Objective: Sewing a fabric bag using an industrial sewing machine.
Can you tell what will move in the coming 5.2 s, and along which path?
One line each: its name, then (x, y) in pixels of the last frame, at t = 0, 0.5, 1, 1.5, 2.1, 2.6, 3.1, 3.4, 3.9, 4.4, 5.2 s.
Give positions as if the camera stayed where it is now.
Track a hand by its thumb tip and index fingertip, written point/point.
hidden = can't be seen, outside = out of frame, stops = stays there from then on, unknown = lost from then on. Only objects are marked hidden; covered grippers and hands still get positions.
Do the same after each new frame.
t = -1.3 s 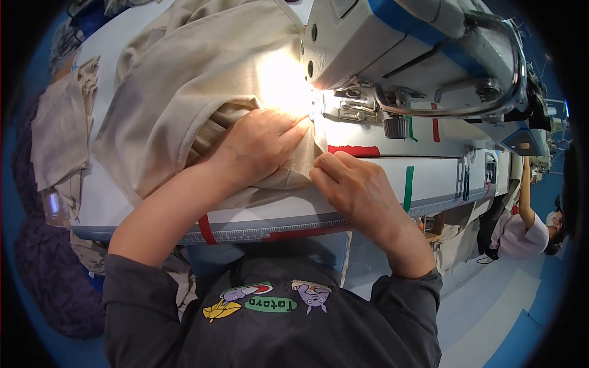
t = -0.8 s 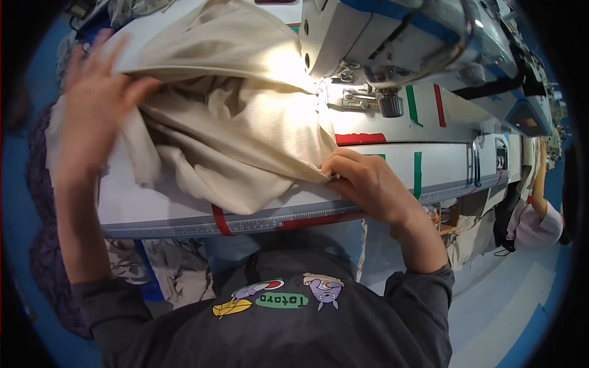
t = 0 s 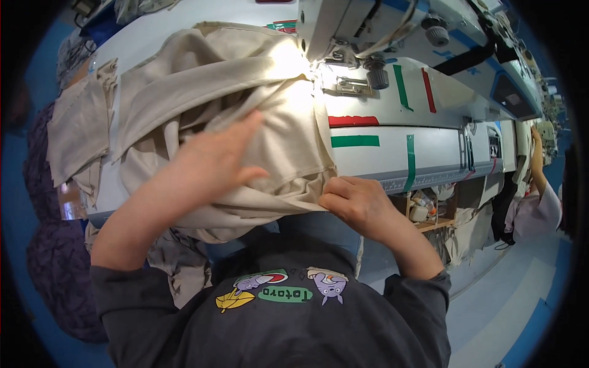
beige fabric bag: (225, 124) (232, 110) (229, 94) (229, 86) (226, 86) (223, 82) (223, 80) (214, 75) (215, 128) (225, 133) (227, 107)
left hand: (255, 170)/(256, 120) (227, 135)/(248, 79) (220, 108)/(251, 57) (299, 136)/(316, 112) (295, 137)/(312, 114) (297, 127)/(316, 106) (297, 117)/(314, 92) (291, 101)/(295, 79) (270, 252)/(274, 220) (217, 143)/(231, 102) (221, 92)/(228, 59)
right hand: (334, 206)/(326, 201) (335, 198)/(328, 192) (331, 176)/(322, 168) (323, 177)/(316, 166) (323, 113)/(335, 117) (325, 115)/(334, 112) (327, 108)/(334, 108) (318, 110)/(329, 108) (310, 171)/(302, 171) (323, 191)/(318, 193) (321, 164)/(320, 166)

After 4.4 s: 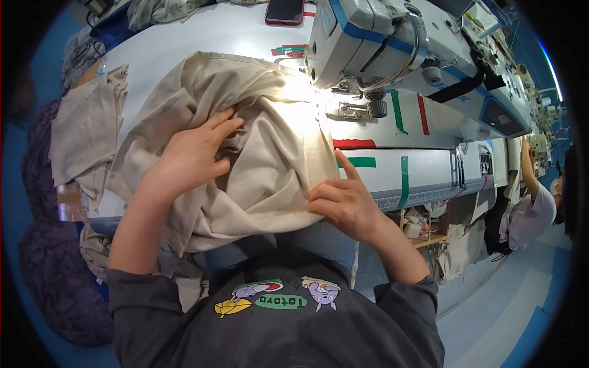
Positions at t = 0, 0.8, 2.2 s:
beige fabric bag: (230, 152) (232, 127) (244, 169)
left hand: (221, 160)/(236, 122) (226, 111)/(234, 79) (232, 180)/(241, 140)
right hand: (320, 208)/(316, 210) (319, 184)/(319, 185) (316, 278)/(318, 279)

